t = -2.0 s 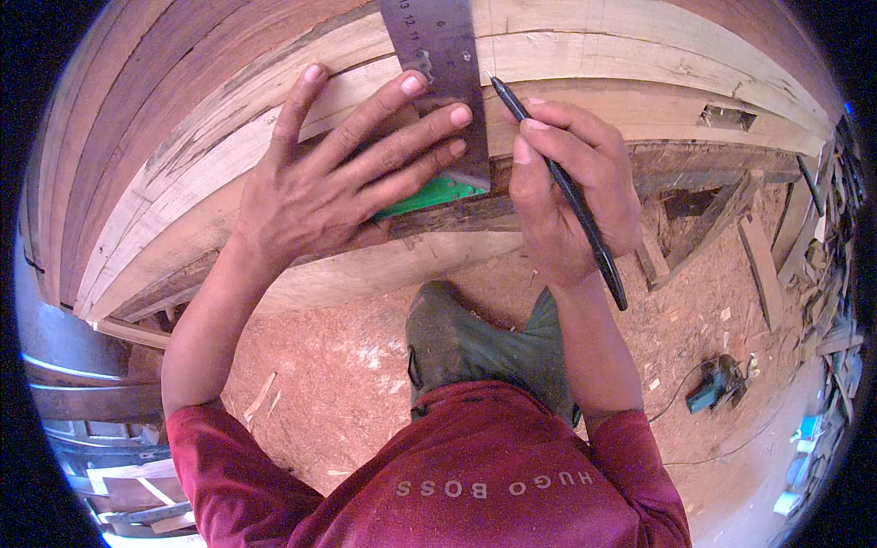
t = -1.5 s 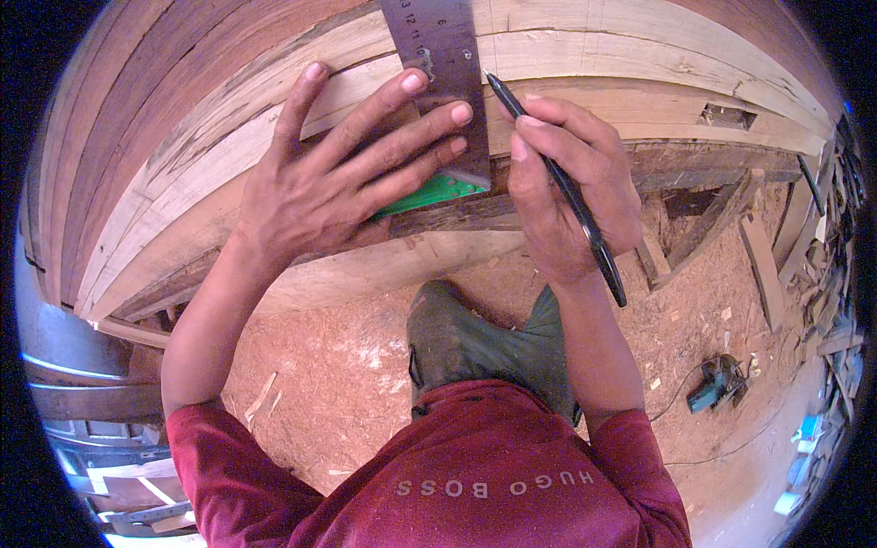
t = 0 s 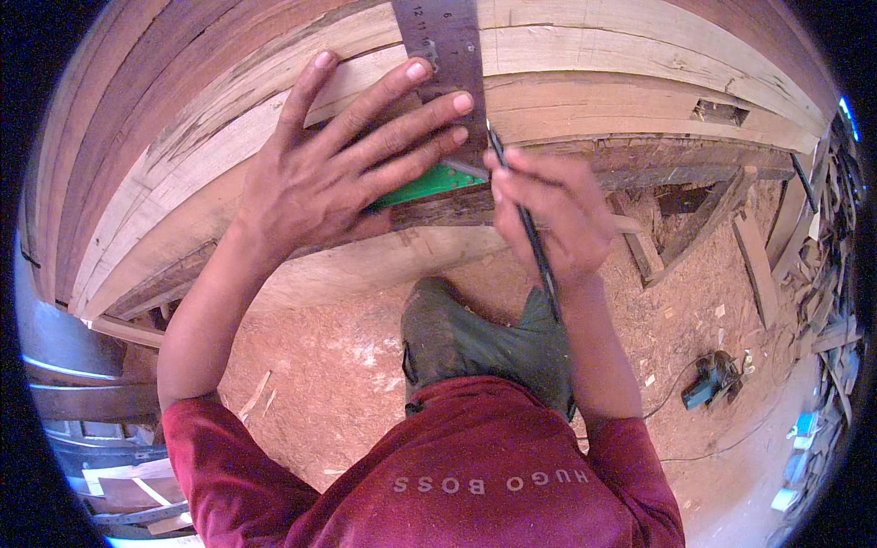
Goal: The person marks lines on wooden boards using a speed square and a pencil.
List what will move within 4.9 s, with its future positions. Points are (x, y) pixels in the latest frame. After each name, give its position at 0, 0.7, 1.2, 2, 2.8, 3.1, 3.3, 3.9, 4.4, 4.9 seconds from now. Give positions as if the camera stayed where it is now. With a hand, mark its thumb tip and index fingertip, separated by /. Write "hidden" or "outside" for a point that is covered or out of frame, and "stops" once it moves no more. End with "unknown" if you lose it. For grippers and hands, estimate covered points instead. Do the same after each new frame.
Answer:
black pen: (526, 222) (570, 190) (555, 179) (539, 196) (607, 186) (597, 180) (588, 175) (582, 175) (583, 175) (568, 180)
left hand: (395, 215)/(462, 136) (392, 202)/(450, 135) (390, 207)/(450, 135) (407, 204)/(454, 136) (405, 196)/(458, 132) (389, 210)/(470, 129) (412, 206)/(468, 134) (411, 207)/(466, 134) (401, 204)/(468, 133) (395, 199)/(468, 131)
right hand: (507, 185)/(507, 175) (528, 148)/(546, 137) (511, 139)/(526, 121) (507, 148)/(515, 138) (556, 135)/(569, 117) (555, 129)/(567, 112) (545, 128)/(556, 112) (536, 126)/(551, 110) (537, 125)/(551, 109) (527, 133)/(541, 120)

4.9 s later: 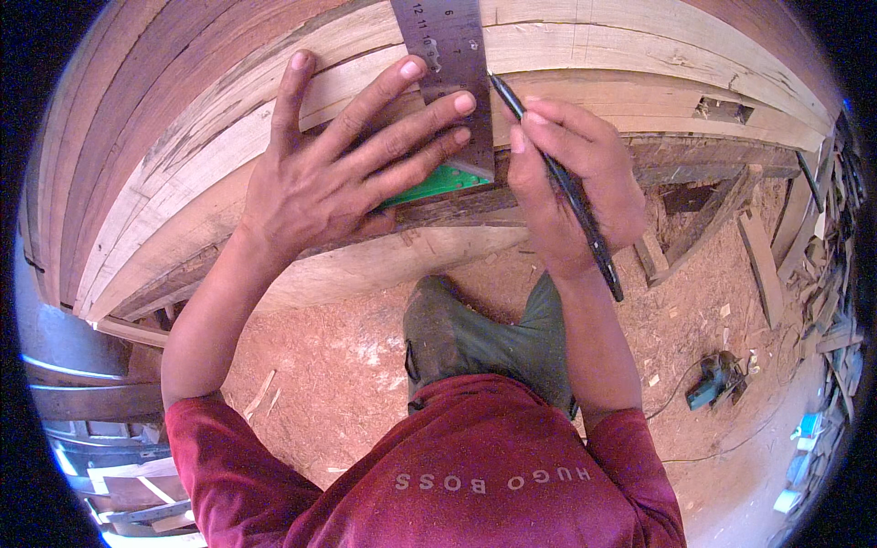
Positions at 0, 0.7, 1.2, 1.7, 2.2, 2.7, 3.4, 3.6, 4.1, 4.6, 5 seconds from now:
metal try square with green handle: (451, 53) (449, 53) (449, 53) (448, 50) (441, 54) (496, 44) (499, 38) (499, 38) hidden hidden hidden
black pen: (563, 184) (576, 204) (556, 234) (613, 165) (581, 252) (634, 186) (628, 172) (628, 169) (619, 176) (632, 195) (607, 222)
left hand: (391, 202)/(462, 133) (401, 193)/(461, 134) (392, 209)/(463, 134) (400, 210)/(463, 135) (396, 210)/(463, 130) (436, 206)/(523, 124) stops
right hand: (520, 135)/(533, 122) (527, 150)/(541, 143) (513, 186)/(526, 182) (515, 121)/(525, 108) (546, 211)/(554, 204) (606, 141)/(621, 124) (592, 121)/(610, 107) (588, 118)/(609, 109) (582, 125)/(603, 115) (593, 136)/(614, 128) (573, 169)/(590, 163)

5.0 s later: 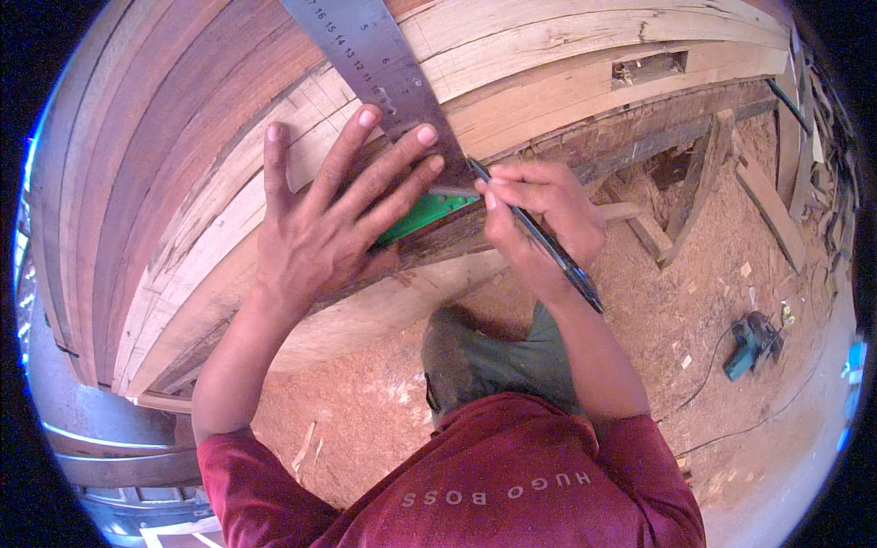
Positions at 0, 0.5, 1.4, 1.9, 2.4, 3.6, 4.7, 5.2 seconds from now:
metal try square with green handle: hidden hidden (372, 99) (340, 109) (382, 89) (599, 273) (581, 271) (572, 270)
black pen: (537, 233) (557, 192) (530, 232) (591, 250) (624, 221) (610, 379) (596, 371) (596, 384)
right hand: (492, 191)/(500, 182) (483, 146)/(495, 132) (478, 189)/(491, 181) (552, 212)/(563, 204) (610, 204)/(595, 207) (541, 368)/(549, 362) (530, 350)/(542, 348) (530, 369)/(544, 368)

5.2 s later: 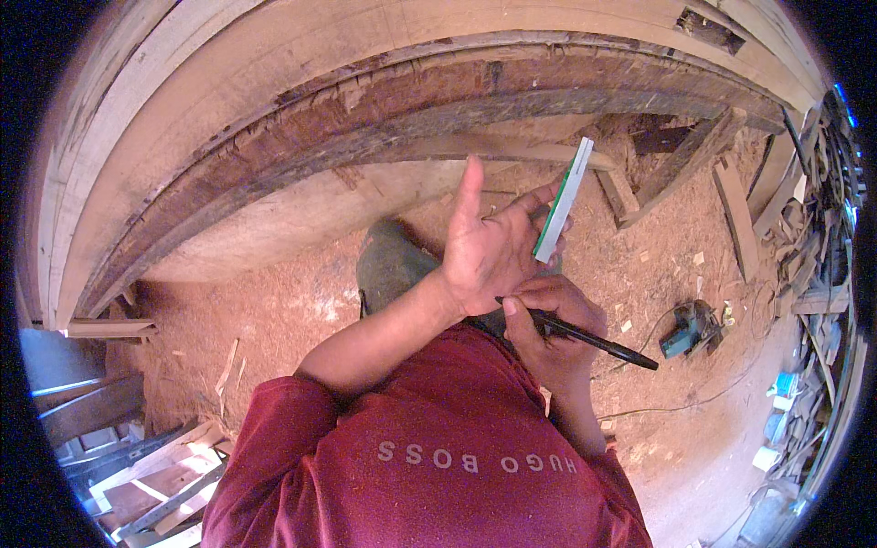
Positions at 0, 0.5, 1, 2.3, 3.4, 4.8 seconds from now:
metal try square with green handle: (565, 199) (562, 201) (616, 263) outside outside outside
black pen: (578, 333) (577, 340) (688, 392) (579, 121) (605, 73) (607, 50)
left hand: (460, 158)/(572, 191) (459, 162)/(565, 194) (569, 342)/(583, 303) (375, 118)/(457, 17) (382, 112)/(470, 15) (381, 123)/(474, 16)
right hand: (502, 302)/(519, 303) (502, 313)/(517, 313) (698, 375)/(678, 338) (529, 78)/(522, 86) (543, 17)/outside outside

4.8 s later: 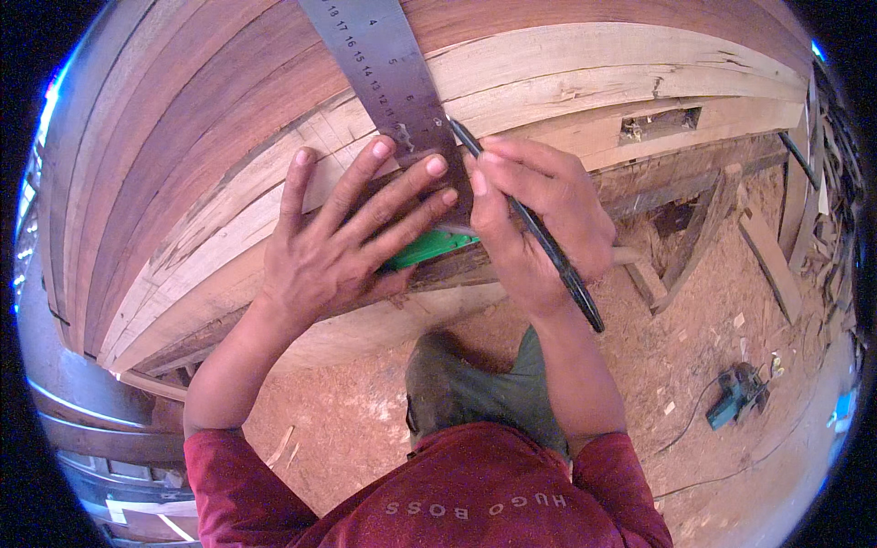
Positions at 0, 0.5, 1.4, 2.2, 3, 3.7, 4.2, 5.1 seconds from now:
metal try square with green handle: (412, 126) (414, 128) (409, 126) (395, 127) hidden hidden hidden hidden
black pen: (532, 222) (545, 247) (529, 254) (563, 299) (534, 258) (524, 293) (519, 268) (523, 291)
left hand: (403, 275)/(451, 195) (406, 271)/(451, 194) (401, 275)/(449, 194) (392, 268)/(432, 195) unknown
right hand: (484, 179)/(494, 161) (500, 206)/(511, 193) (493, 223)/(498, 206) (533, 263)/(546, 255) (489, 218)/(501, 207) (491, 258)/(500, 253) (485, 233)/(491, 223) (486, 248)/(502, 247)

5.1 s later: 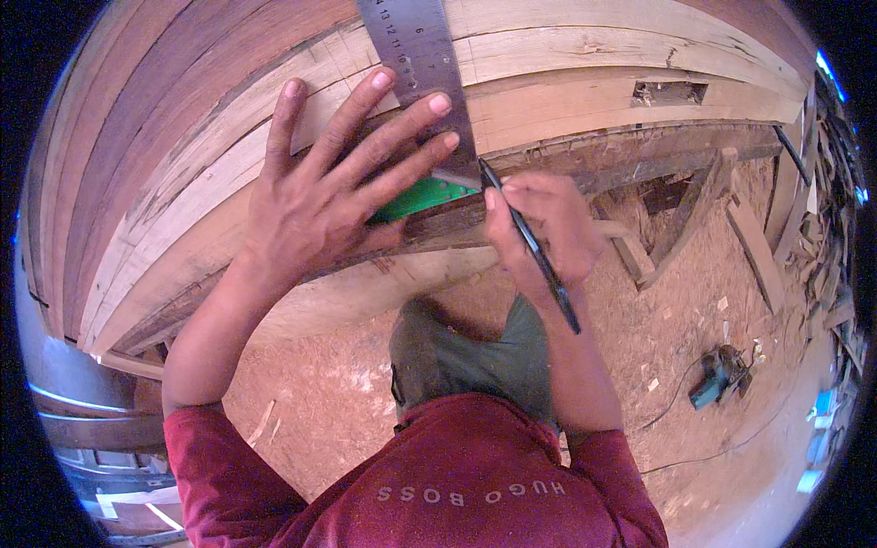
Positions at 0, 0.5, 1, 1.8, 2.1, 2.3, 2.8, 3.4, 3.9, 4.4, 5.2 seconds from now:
metal try square with green handle: hidden (426, 70) (656, 267) (269, 430) (230, 393) (172, 303) (188, 206) (181, 210) (183, 210) (176, 216) (174, 218)
black pen: (532, 244) (649, 208) (623, 219) (521, 263) (356, 332) (273, 328) (259, 294) (270, 329) (184, 315) (187, 308) (186, 308)
right hand: (493, 198)/(513, 195) (610, 147)/(656, 139) (640, 181)/(659, 164) (511, 252)/(506, 227) (318, 331)/(322, 323) (245, 337)/(244, 320) (225, 283)/(236, 283) (244, 290)/(253, 286) (168, 314)/(188, 283) (181, 277)/(172, 274) (179, 276)/(170, 278)

